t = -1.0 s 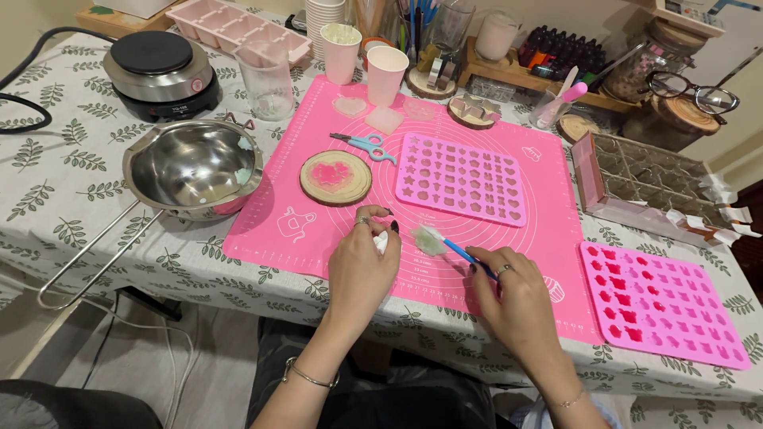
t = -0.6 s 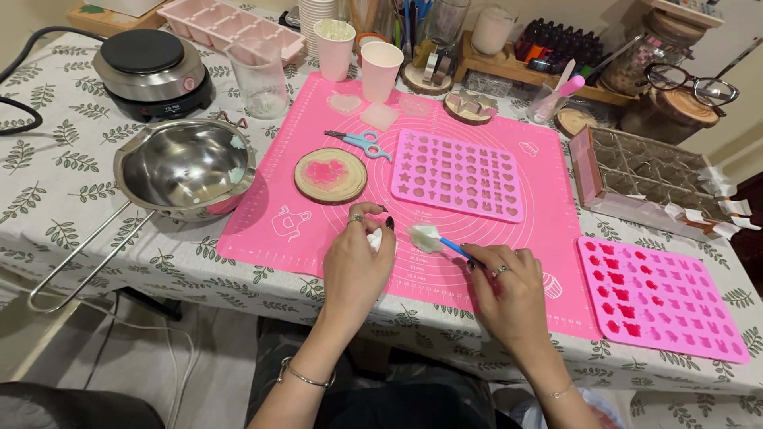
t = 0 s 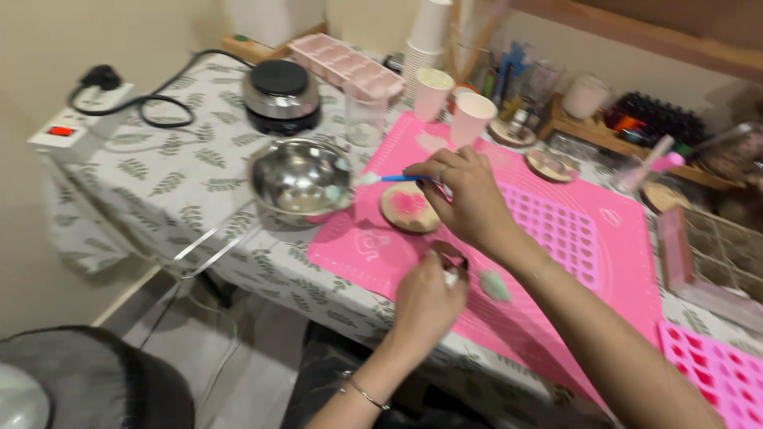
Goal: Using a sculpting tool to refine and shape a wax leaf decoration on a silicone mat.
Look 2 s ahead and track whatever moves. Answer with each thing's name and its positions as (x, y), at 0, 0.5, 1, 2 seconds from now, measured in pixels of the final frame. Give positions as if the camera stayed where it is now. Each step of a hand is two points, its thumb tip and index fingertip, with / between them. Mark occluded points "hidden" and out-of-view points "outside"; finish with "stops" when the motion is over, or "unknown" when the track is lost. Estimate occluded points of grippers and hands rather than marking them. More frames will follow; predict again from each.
blue sculpting tool: (399, 179) (362, 154) (370, 144) (360, 147)
crumpled white tissue: (451, 278) (451, 266) (450, 257) hidden
left hand: (463, 271)/(453, 259) (459, 262)/(443, 243) (458, 253)/(444, 243) (254, 226)/(213, 205)
right hand: (426, 187)/(413, 170) (381, 158)/(367, 151) (392, 146)/(381, 139) (380, 141)/(374, 147)

